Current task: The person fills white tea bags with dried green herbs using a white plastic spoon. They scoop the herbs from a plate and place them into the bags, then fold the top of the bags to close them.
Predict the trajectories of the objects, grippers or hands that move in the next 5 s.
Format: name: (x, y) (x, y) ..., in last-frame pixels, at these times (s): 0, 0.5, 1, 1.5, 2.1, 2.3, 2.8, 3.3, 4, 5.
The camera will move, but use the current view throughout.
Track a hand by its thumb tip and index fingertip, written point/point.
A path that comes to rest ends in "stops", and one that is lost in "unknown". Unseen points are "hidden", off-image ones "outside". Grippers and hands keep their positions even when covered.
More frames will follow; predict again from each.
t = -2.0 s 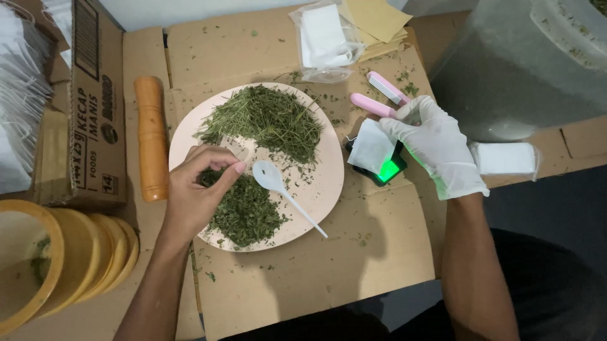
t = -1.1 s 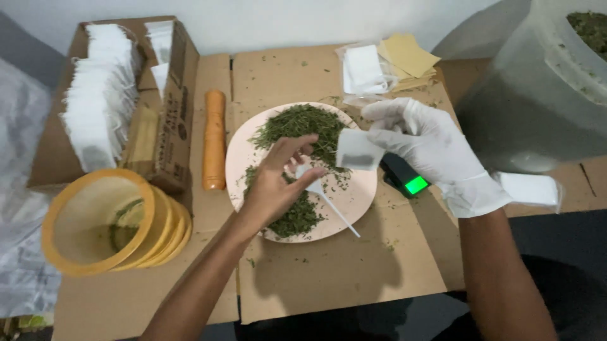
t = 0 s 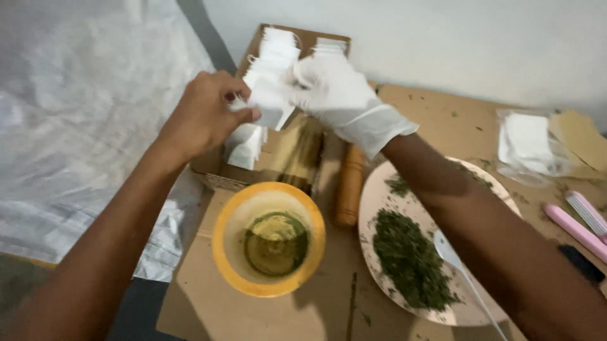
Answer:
white tea bag: (269, 107) (268, 146) (271, 148) (269, 148) hidden hidden hidden hidden hidden hidden
left hand: (260, 114)/(252, 104) (256, 172)/(266, 101) (260, 155)/(275, 95) (260, 155)/(270, 99) (254, 160)/(261, 109) (256, 159)/(261, 110) (263, 157)/(260, 107) (340, 147)/(345, 114) (493, 205)/(513, 170) (551, 153)/(552, 158)
right hand: (281, 91)/(291, 103) (262, 132)/(264, 124) (276, 137)/(275, 130) (270, 143)/(280, 135) (311, 95)/(312, 91) (302, 101)/(307, 101) (298, 106)/(304, 103) (371, 143)/(374, 121) (562, 211)/(567, 194) (544, 185)/(549, 167)

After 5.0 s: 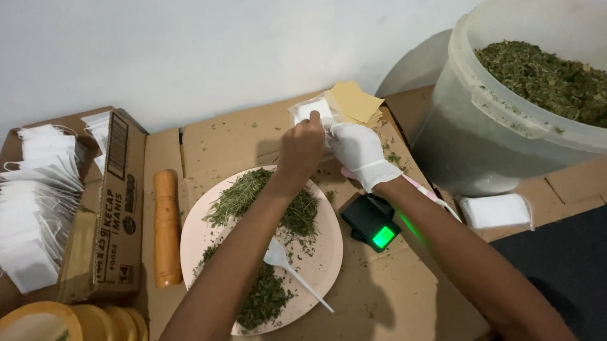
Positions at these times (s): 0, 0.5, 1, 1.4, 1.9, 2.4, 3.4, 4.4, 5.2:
white tea bag: hidden hidden (334, 136) (314, 156) (244, 238) (255, 239) (254, 232) (262, 235) (264, 241)
left hand: (314, 126)/(315, 129) (316, 127)/(318, 129) (325, 138)/(327, 133) (333, 163)/(315, 142) (252, 243)/(239, 226) (258, 232)/(260, 233) (251, 231)/(251, 214) (257, 235)/(261, 222) (280, 258)/(271, 216)
right hand: (331, 150)/(330, 133) (331, 153)/(338, 122) (344, 132)/(350, 136) (346, 147)/(347, 143) (264, 227)/(263, 223) (280, 222)/(276, 216) (269, 239)/(268, 224) (268, 245)/(265, 229) (276, 256)/(280, 248)

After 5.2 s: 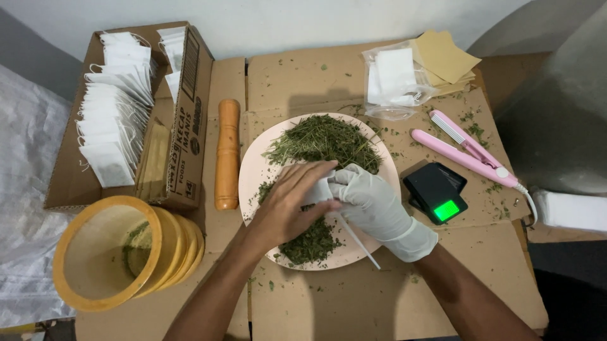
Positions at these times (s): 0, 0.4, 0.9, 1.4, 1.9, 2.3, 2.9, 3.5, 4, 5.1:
white tea bag: (320, 189) (319, 181) (295, 166) (284, 175) (279, 183) (282, 184) (283, 186) (288, 191) (288, 188) (281, 185)
white plastic spoon: (348, 227) (348, 227) (343, 221) (335, 187) (356, 185) (346, 179) (347, 186) (340, 170) (304, 187) (340, 184)
left hand: (339, 208)/(338, 164) (326, 194)/(327, 169) (301, 174)/(300, 147) (296, 188)/(286, 150) (288, 194)/(283, 162) (291, 196)/(285, 164) (295, 199)/(286, 165) (302, 205)/(296, 169) (298, 203)/(292, 168) (293, 196)/(285, 163)
right hand: (325, 206)/(329, 199) (319, 192)/(313, 183) (342, 235)/(347, 216) (342, 200)/(335, 192) (343, 174)/(345, 169) (342, 164)/(345, 183) (348, 169)/(346, 179) (343, 157)/(342, 159) (313, 182)/(300, 176) (339, 171)/(337, 180)

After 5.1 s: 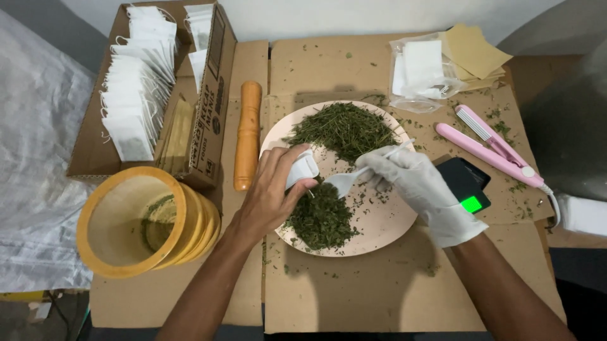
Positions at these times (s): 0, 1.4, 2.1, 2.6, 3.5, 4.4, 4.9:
white plastic spoon: (363, 171) (353, 161) (357, 176) (378, 163) (340, 178) (368, 189) (377, 173)
right hand: (361, 159)/(357, 168) (353, 149)/(373, 178) (354, 166)/(351, 180) (380, 146)/(377, 156) (337, 146)/(349, 174) (368, 172)/(364, 187) (382, 159)/(374, 170)

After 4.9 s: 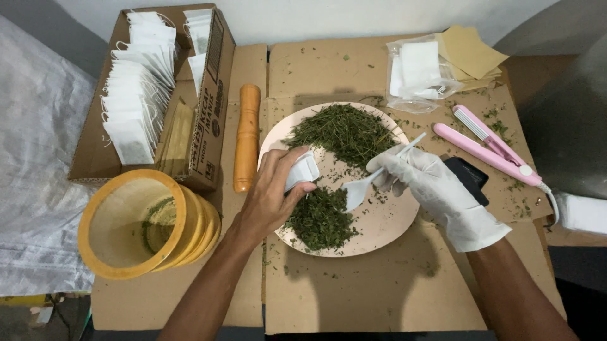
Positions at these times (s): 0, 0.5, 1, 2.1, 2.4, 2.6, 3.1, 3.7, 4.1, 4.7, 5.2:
white plastic spoon: (377, 173) (357, 149) (337, 171) (363, 170) (359, 182) (367, 174) (388, 152) (385, 151) (383, 151) (356, 180) (365, 175)
right hand: (382, 159)/(373, 170) (355, 132)/(349, 140) (322, 159)/(311, 161) (367, 161)/(359, 169) (359, 171)/(353, 182) (368, 161)/(362, 171) (394, 137)/(382, 146) (340, 164)/(341, 171) (375, 148)/(371, 147) (352, 166)/(348, 180) (370, 156)/(361, 172)

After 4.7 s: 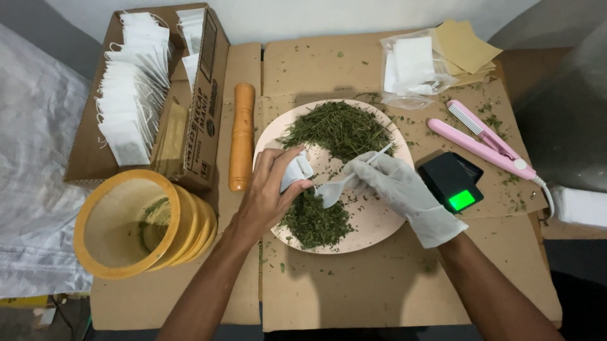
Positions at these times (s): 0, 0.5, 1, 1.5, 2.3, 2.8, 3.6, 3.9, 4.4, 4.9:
white tea bag: (296, 171) (295, 171) (297, 175) (297, 173) (305, 175) (311, 174) (316, 176) (317, 168) (325, 169) (325, 171)
white plastic spoon: (351, 176) (359, 171) (353, 150) (372, 155) (339, 210) stops
left hand: (309, 182)/(302, 149) (311, 182)/(300, 146) (314, 187)/(305, 153) (309, 182)/(302, 150) (319, 196)/(305, 154) (304, 172)/(309, 152) (305, 181)/(307, 176) (303, 177)/(303, 170) (307, 182)/(306, 179) (306, 181)/(305, 179)
right hand: (346, 163)/(343, 176) (364, 152)/(356, 168) (359, 133)/(349, 140) (369, 152)/(363, 157) (336, 199)/(348, 184) (332, 167)/(326, 156) (326, 176)/(323, 171) (305, 188)/(312, 171) (297, 188)/(306, 172) (304, 195)/(315, 174)

